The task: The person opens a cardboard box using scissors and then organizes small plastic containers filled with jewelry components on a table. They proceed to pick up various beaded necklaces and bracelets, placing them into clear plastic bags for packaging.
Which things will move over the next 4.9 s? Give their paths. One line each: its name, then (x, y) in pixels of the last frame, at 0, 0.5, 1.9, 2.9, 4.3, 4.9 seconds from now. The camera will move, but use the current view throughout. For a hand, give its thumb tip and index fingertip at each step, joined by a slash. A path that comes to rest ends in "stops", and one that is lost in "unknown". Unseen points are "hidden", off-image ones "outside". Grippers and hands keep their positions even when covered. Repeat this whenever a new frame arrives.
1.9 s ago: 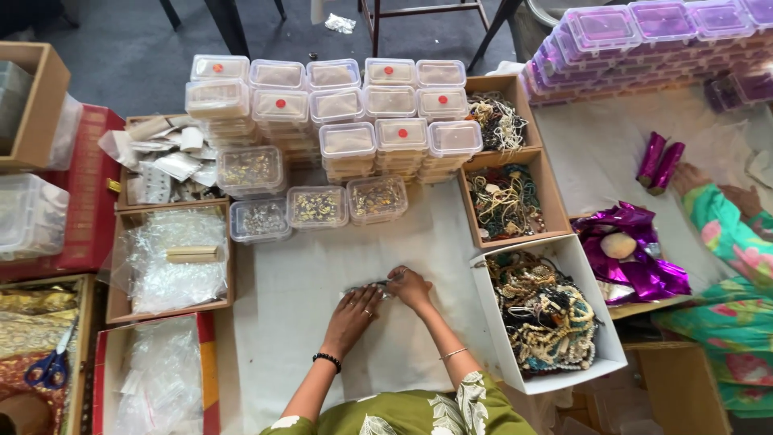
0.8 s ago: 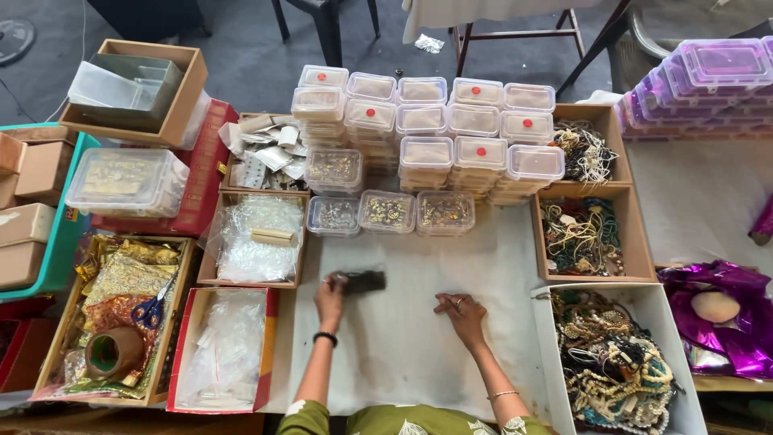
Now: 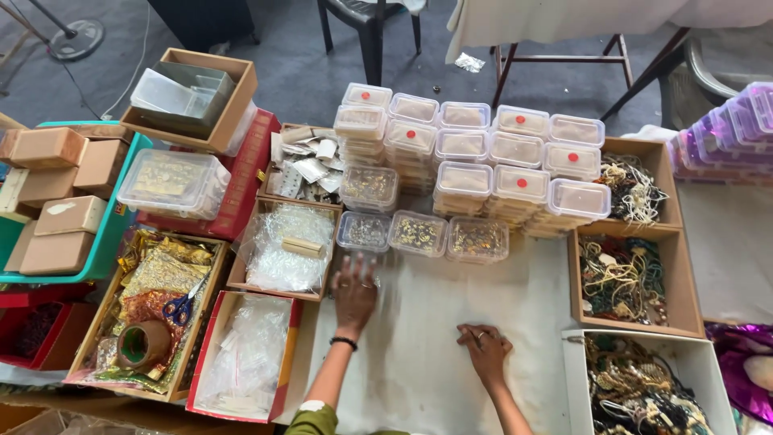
black bead necklace: hidden hidden hidden (714, 409) (503, 368) (469, 360)
left hand: (366, 278)/(361, 256) (279, 232)/(279, 202) (383, 321)/(382, 325) (423, 368)/(411, 332) (428, 363)/(426, 363) (440, 351)/(439, 352)
right hand: (462, 332)/(458, 337) (464, 331)/(461, 329) (556, 368)/(551, 360) (740, 411)/(753, 406) (491, 400)/(493, 357) (494, 343)/(461, 339)

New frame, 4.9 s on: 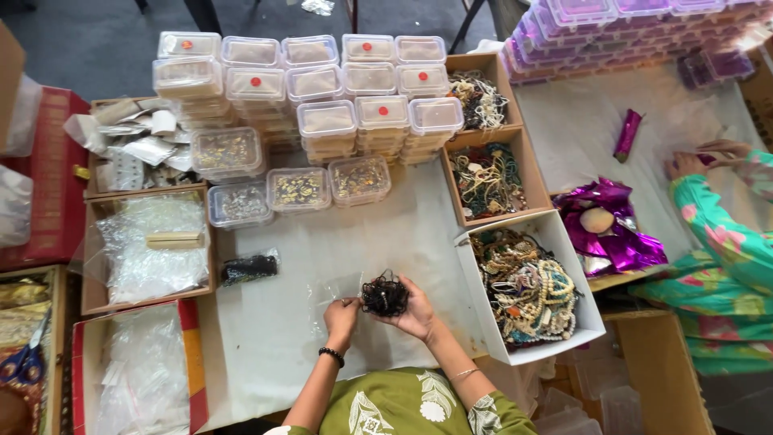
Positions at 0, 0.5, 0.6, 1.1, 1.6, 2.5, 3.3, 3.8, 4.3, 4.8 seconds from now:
black bead necklace: (384, 296) (375, 297) (370, 296) (356, 286) (315, 293) (334, 298) (358, 299) (367, 288) stops
clear plastic bag: (332, 302) (332, 300) (330, 298) (328, 291) (317, 295) (331, 298) (360, 292) (374, 267) (369, 274) (365, 273)
left hand: (359, 298)/(359, 300) (353, 298)/(354, 301) (353, 297)/(353, 299) (352, 299)/(349, 297) (326, 326)/(327, 332) (326, 315)/(332, 320) (361, 315)/(367, 303) (344, 303)/(345, 302) (343, 293)/(345, 287) (334, 288)/(330, 287)
right hand: (402, 273)/(372, 280) (382, 274)/(364, 291) (378, 275)/(362, 290) (366, 327)/(360, 299) (331, 341)/(319, 309) (362, 300)/(360, 282) (377, 302)/(372, 272) (395, 284)/(395, 280) (394, 280)/(394, 279) (399, 269)/(393, 267)

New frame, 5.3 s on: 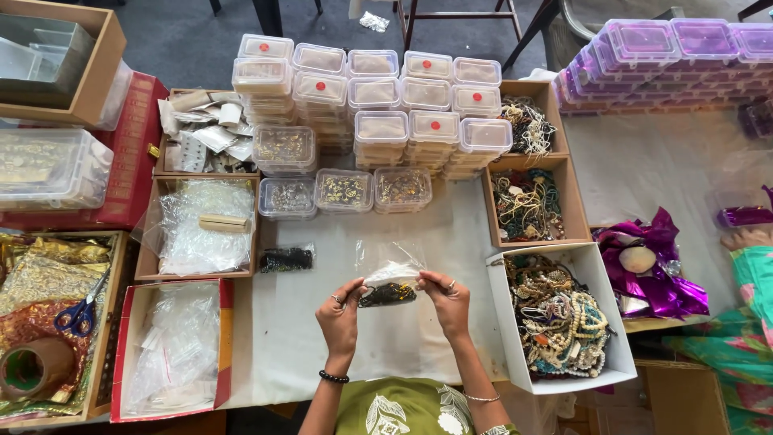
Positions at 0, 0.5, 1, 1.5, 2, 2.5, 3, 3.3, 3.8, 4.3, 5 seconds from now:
black bead necklace: (388, 294) (388, 292) (324, 295) (286, 282) (292, 274) stops
clear plastic bag: (389, 275) (388, 290) (325, 294) (289, 282) (294, 274) stops
clear plastic bag: hidden hidden hidden hidden hidden (174, 227) (300, 274) (383, 281) stops
turquoise bead necklace: hidden hidden hidden hidden hidden hidden hidden hidden hidden (567, 313) (695, 301)
tangled bunch of pale bead necklaces: (572, 324) (572, 324) (572, 324) (572, 324) (572, 324) (572, 324) (572, 324) (561, 288) (554, 276) (559, 287) hidden
left hand: (363, 288)/(360, 277) (358, 288)/(356, 286) (296, 281)/(297, 281) (250, 278)/(248, 274) (218, 242)/(195, 238) (185, 233)/(189, 245) (328, 331)/(325, 319) (395, 352)/(392, 304) (393, 360)/(392, 309) stops
right hand: (423, 281)/(422, 271) (421, 278)/(423, 282) (404, 283)/(392, 283) (412, 283)/(400, 285) (421, 281)/(411, 281) (432, 290)/(425, 286) (524, 317)/(550, 285) (564, 299)/(582, 287) (590, 282)/(600, 271) (566, 322)/(561, 327) outside

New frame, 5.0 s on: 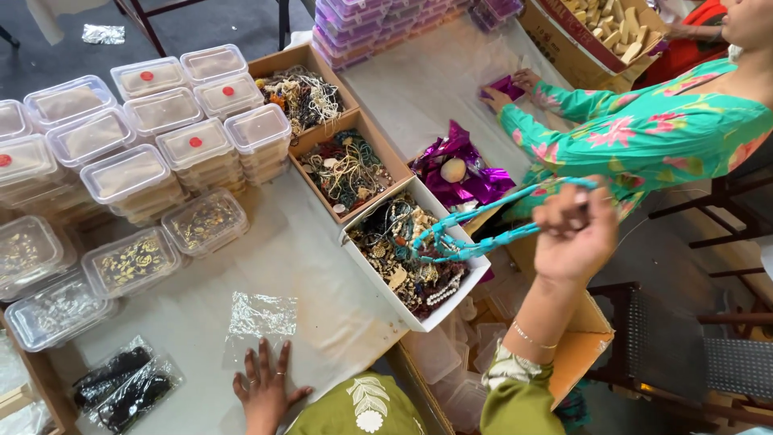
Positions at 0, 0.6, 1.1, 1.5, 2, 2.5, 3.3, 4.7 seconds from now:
clear plastic bag: (261, 329) (213, 347) (223, 329) (228, 326) (227, 328) (234, 315) (236, 316) (222, 311)
turquoise bead necklace: (495, 220) (312, 302) (308, 295) (324, 302) (307, 312) (290, 322) (300, 324) (269, 296)
left hand: (312, 393)/(285, 344) (272, 362)/(240, 333) (248, 360)/(235, 339) (251, 350)/(252, 348) (258, 342)/(257, 342) (265, 333)/(264, 327) (272, 328)/(268, 323) (259, 327)/(254, 318)
right hand: (602, 191)/(581, 207) (340, 287)/(340, 279) (314, 327)/(303, 295) (335, 294)/(329, 281) (305, 283)/(296, 280) (288, 290)/(278, 290) (299, 293)/(288, 294) (265, 345)/(261, 323)

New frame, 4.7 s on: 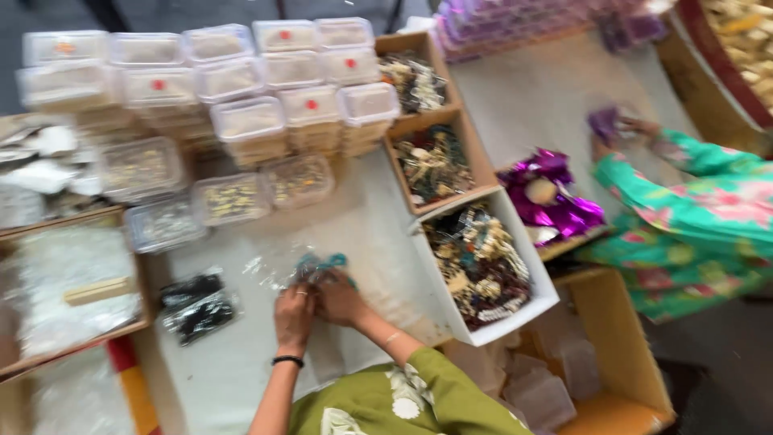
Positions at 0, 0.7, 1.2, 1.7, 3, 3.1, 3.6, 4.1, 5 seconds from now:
clear plastic bag: (280, 268) (288, 260) (271, 255) (273, 259) (267, 271) (265, 271) (262, 274) (280, 281) (305, 323)
turquoise bead necklace: (324, 267) (314, 279) (301, 278) (295, 281) (266, 280) (266, 279) (254, 280) (278, 293) (305, 331)
left hand: (308, 292)/(306, 283) (301, 293)/(301, 286) (286, 301)/(276, 291) (280, 300)/(273, 298) (286, 309)/(285, 307) (286, 310)/(286, 307) (280, 318)/(269, 309) (267, 303)/(266, 301) (315, 346)/(307, 326)
right hand: (308, 310)/(308, 289) (316, 317)/(311, 291) (326, 298)/(326, 280) (321, 281)/(322, 289) (303, 313)/(289, 290) (299, 315)/(288, 282) (311, 324)/(303, 292) (345, 315)/(349, 279) (335, 332)/(329, 316)

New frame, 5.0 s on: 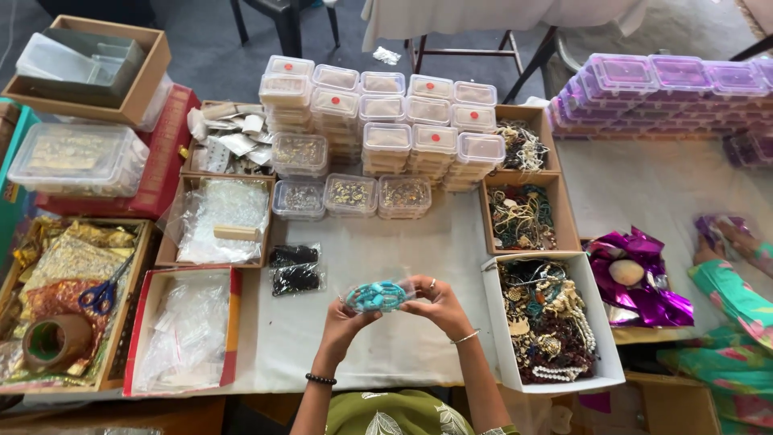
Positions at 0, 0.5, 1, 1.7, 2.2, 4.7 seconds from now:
clear plastic bag: (378, 291) (393, 281) (375, 271) (352, 281) (344, 284) (358, 269)
turquoise bead necklace: (377, 296) (392, 294) (377, 290) (353, 298) (347, 296) (356, 270)
left hand: (380, 313)/(378, 296) (374, 295)/(380, 286) (352, 274)/(357, 275) (338, 293)/(341, 286) (332, 298)/(330, 294) unknown
right hand: (400, 306)/(399, 291) (414, 287)/(410, 288) (406, 271)/(411, 263) (382, 301)/(379, 295) (380, 296)/(381, 291) (599, 335)/(598, 324)

